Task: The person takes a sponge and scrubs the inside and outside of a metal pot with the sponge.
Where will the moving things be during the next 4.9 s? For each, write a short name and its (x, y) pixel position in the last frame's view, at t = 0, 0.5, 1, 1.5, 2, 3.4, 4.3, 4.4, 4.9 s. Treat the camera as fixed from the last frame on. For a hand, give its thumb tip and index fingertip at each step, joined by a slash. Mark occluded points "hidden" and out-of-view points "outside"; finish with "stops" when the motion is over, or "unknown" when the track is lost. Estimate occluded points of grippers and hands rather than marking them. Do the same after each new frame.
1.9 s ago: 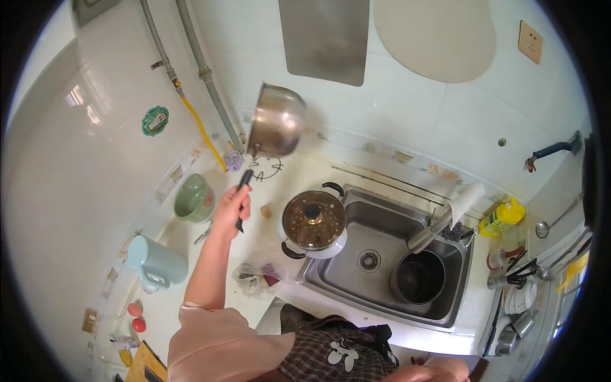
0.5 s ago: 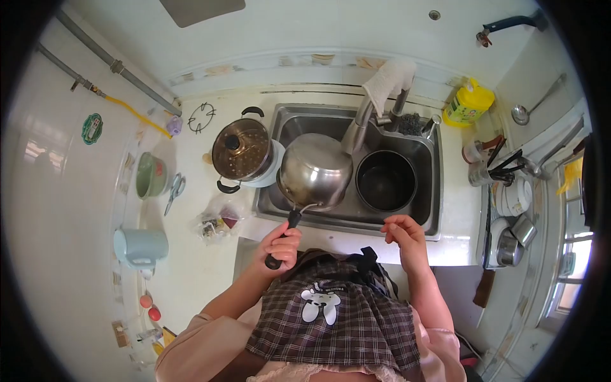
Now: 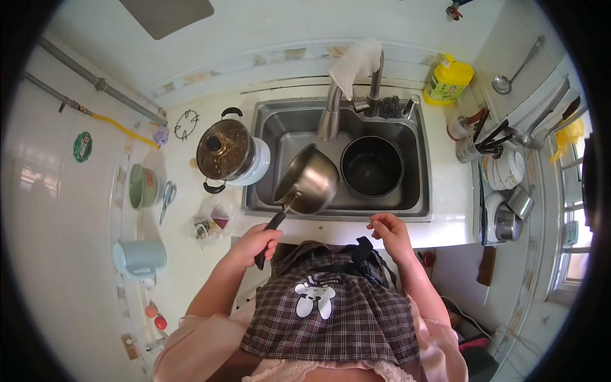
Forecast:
steel saucepan with black handle: (307, 181) (386, 196) (408, 189) (419, 189) (402, 195) (387, 212) (360, 211) (362, 212) (359, 217)
blue and gray sponge: hidden hidden hidden hidden hidden (533, 180) (392, 237) (376, 240) (356, 231)
left hand: (280, 229)/(274, 236) (326, 248)/(318, 235) (398, 216)/(404, 219) (419, 207)/(411, 188) (353, 161)/(369, 166) (357, 171)/(356, 198) (343, 178)/(339, 201) (349, 179)/(343, 202) (379, 195)/(381, 187)
right hand: (375, 222)/(371, 219) (398, 219)/(389, 220) (417, 221)/(418, 225) (410, 220)/(405, 229) (512, 188)/(509, 184) (534, 185)/(534, 181) (389, 244)/(395, 241) (375, 247)/(381, 240) (362, 244)/(358, 234)

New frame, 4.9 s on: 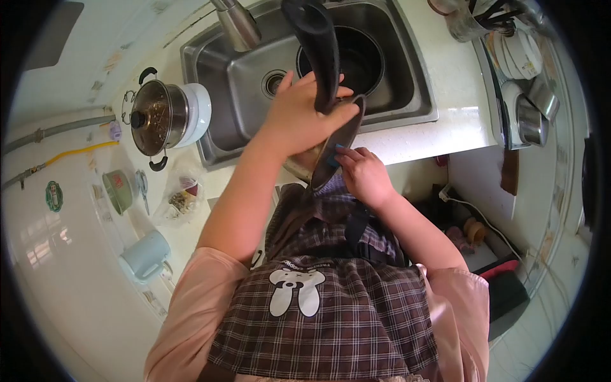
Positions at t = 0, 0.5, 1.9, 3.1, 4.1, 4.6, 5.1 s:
steel saucepan with black handle: (323, 145) (335, 156) (375, 161) (396, 158) (315, 96) (309, 107) (295, 122)
blue and gray sponge: (336, 156) hidden (347, 163) (386, 149) (350, 86) (338, 81) (339, 94)
left hand: (344, 103)/(346, 90) (375, 111)/(360, 114) (365, 188)/(378, 129) (388, 181)/(397, 130) (300, 160)/(323, 65) (286, 176)/(314, 74) (280, 182)/(307, 86)
right hand: (349, 172)/(340, 159) (349, 171)/(343, 152) (350, 178)/(349, 159) (392, 177)/(394, 153) (337, 92)/(323, 75) (329, 91)/(313, 67) (329, 100)/(313, 76)

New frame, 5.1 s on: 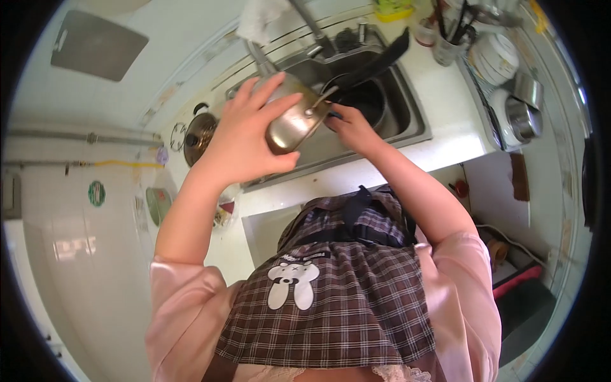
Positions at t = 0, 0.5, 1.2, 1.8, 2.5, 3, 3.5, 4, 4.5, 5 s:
steel saucepan with black handle: (291, 117) (334, 148) (371, 155) (379, 155) (378, 153) (378, 149) (375, 146) stops
blue and gray sponge: (333, 116) (363, 141) (388, 150) (361, 180) (353, 170) (344, 178) (346, 174) (353, 170) (360, 167) (373, 154)
left hand: (285, 152)/(295, 98) (330, 157)/(336, 117) (372, 151)/(374, 118) (374, 164)/(384, 127) (377, 161)/(376, 124) (376, 156)/(373, 120) (374, 149)/(371, 116) stops
right hand: (327, 120)/(316, 105) (369, 145)/(364, 142) (393, 157)/(390, 147) (368, 194)/(367, 181) (353, 187)/(352, 177) (354, 191)/(350, 177) (355, 191)/(352, 184) (367, 162)/(367, 157) (361, 178)/(360, 173) (365, 165)/(365, 159)

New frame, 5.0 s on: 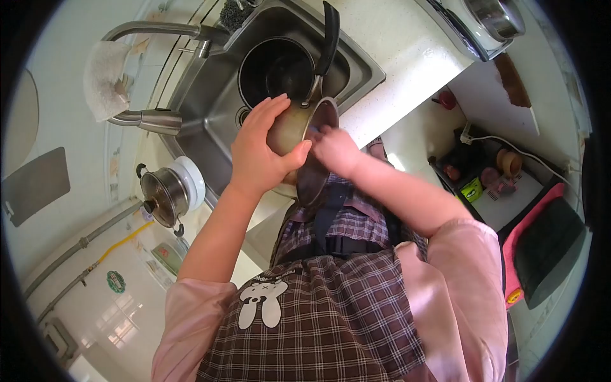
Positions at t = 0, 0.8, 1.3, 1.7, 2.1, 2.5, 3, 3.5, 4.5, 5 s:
blue and gray sponge: (321, 132) (326, 140) (330, 145) (333, 149) (334, 145) (336, 137) (327, 116) (321, 116) hidden hidden
left hand: (305, 146)/(287, 104) (311, 147)/(293, 105) (311, 137)/(289, 100) (309, 128)/(291, 93) (312, 130)/(293, 94) (318, 129)/(297, 93) (320, 125)/(301, 89) (317, 125)/(300, 90) (303, 155)/(294, 106) (305, 156)/(297, 107)
right hand: (316, 150)/(314, 143) (333, 155)/(321, 144) (329, 179)/(310, 161) (345, 167)/(328, 149) (347, 162)/(332, 145) (346, 153)/(331, 136) (335, 140)/(320, 122) (328, 141)/(315, 125) (314, 183)/(303, 171) (321, 175)/(314, 168)

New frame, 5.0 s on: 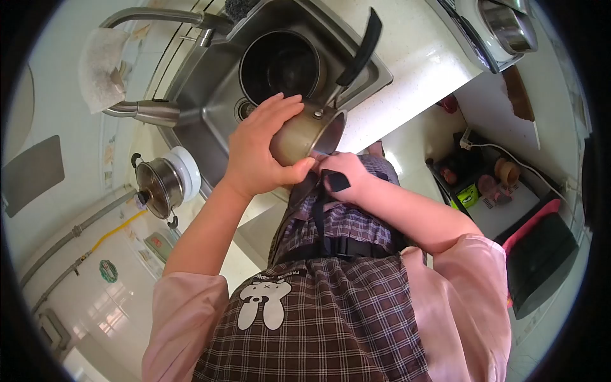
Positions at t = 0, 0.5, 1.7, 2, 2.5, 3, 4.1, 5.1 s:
steel saucepan with black handle: (307, 143) (302, 145) (321, 160) (313, 157) (311, 146) (307, 159) (319, 171) (308, 160)
blue and gray sponge: hidden (300, 178) (338, 169) (340, 163) (341, 147) (320, 156) hidden (321, 148)
left hand: (307, 158)/(302, 107) (297, 156)/(292, 105) (317, 176)/(313, 122) (299, 173)/(288, 112) (307, 154)/(298, 104) (304, 139)/(298, 104) (307, 177)/(301, 120) (294, 142)/(292, 108)
right hand: (320, 175)/(313, 167) (316, 182)/(302, 174) (340, 175)/(328, 162) (350, 174)/(337, 155) (351, 161)/(340, 140) (333, 175)/(323, 159) (321, 166)/(306, 154) (334, 165)/(325, 146)

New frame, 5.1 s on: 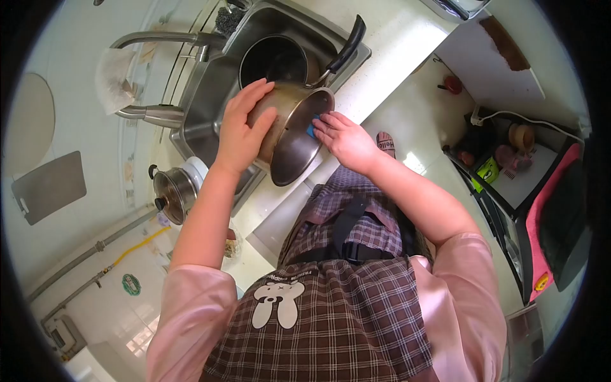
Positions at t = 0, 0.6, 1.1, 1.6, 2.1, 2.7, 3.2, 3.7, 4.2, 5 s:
steel saucepan with black handle: (292, 129) (289, 131) (289, 132) (283, 132) (280, 140) (274, 148) (275, 143) (271, 148) stops
blue and gray sponge: (314, 128) (281, 166) (287, 167) (293, 168) (314, 134) (304, 121) (305, 114) (289, 154) hidden hidden
left hand: (276, 113)/(270, 85) (275, 127)/(266, 93) (277, 127)/(267, 93) (281, 133)/(268, 98) (260, 142)/(247, 109) (255, 139)/(240, 115) (266, 91)/(277, 96) (260, 111)/(276, 109) (256, 106)/(271, 105) (265, 102)/(272, 101)
right hand: (330, 143)/(318, 126) (283, 172)/(267, 161) (298, 145)/(287, 134) (307, 187)/(286, 171) (329, 150)/(312, 134) (312, 126)/(300, 115) (317, 116)/(307, 98) (307, 163)/(295, 151) (300, 161)/(291, 149) (312, 149)/(303, 137)

